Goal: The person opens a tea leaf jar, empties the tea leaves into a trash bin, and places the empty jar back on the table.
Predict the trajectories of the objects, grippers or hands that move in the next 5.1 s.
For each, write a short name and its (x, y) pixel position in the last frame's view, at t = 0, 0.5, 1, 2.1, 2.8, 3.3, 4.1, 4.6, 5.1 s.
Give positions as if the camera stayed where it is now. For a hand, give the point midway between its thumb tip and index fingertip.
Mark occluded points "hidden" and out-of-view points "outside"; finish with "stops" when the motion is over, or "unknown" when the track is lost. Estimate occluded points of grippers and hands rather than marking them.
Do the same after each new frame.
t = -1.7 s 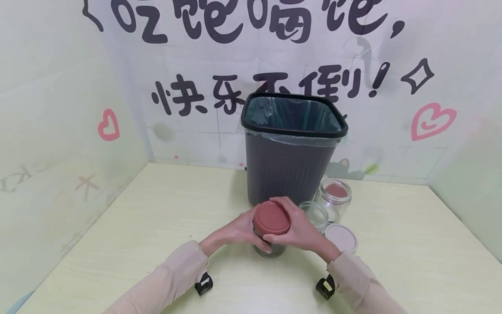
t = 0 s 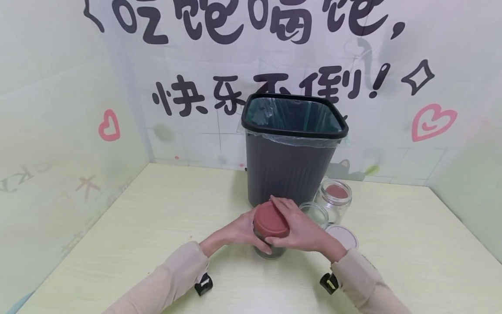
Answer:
clear glass tea jar: (270, 243) (270, 243) (270, 243) (269, 243) (270, 243) (270, 242) (272, 231) stops
dark red jar lid: (271, 218) (270, 218) (271, 219) (270, 218) (270, 216) (271, 216) (310, 215) (340, 258) (336, 267)
right hand: (261, 217) (260, 218) (261, 218) (261, 217) (260, 215) (261, 216) (296, 214) (327, 257) (325, 270)

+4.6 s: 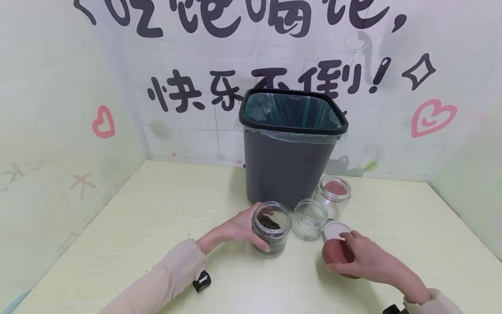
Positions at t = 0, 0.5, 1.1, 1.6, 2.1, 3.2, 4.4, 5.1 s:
clear glass tea jar: (271, 229) (271, 228) (271, 229) (271, 229) (268, 227) (207, 147) (239, 77) (252, 78)
pale pink jar lid: (336, 232) (342, 233) (353, 229) stops
left hand: (264, 228) (264, 228) (262, 229) (262, 232) (260, 229) (206, 146) (227, 80) (238, 71)
right hand: (326, 254) (324, 267) (323, 254) (323, 246) (327, 242) (343, 120) (319, 118) (325, 120)

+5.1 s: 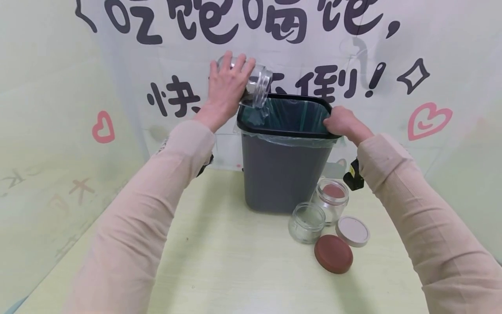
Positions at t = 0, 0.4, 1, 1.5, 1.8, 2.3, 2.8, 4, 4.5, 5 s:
clear glass tea jar: (249, 83) (252, 79) (258, 74) (258, 72) (260, 70) (264, 73) (267, 82) (273, 99) (279, 99) (280, 99)
left hand: (236, 76) (243, 75) (252, 70) (258, 68) (260, 66) (265, 70) (267, 84) (273, 104) (268, 101) (275, 105)

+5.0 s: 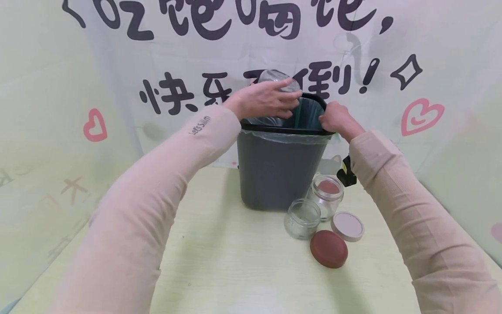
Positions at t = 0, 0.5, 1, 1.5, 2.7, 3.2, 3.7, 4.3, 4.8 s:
clear glass tea jar: (274, 96) (272, 96) (271, 87) (267, 79) (243, 66) (210, 77) (197, 123) (214, 181) (236, 208)
left hand: (270, 102) (268, 103) (265, 86) (259, 78) (229, 71) (205, 81) (192, 125) (209, 182) (230, 208)

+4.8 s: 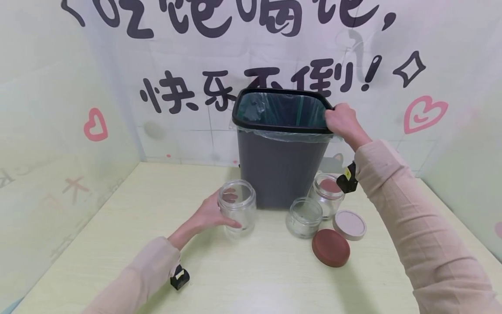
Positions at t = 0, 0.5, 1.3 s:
clear glass tea jar: (237, 207) (253, 216) (265, 214)
left hand: (231, 207) (244, 216) (253, 217)

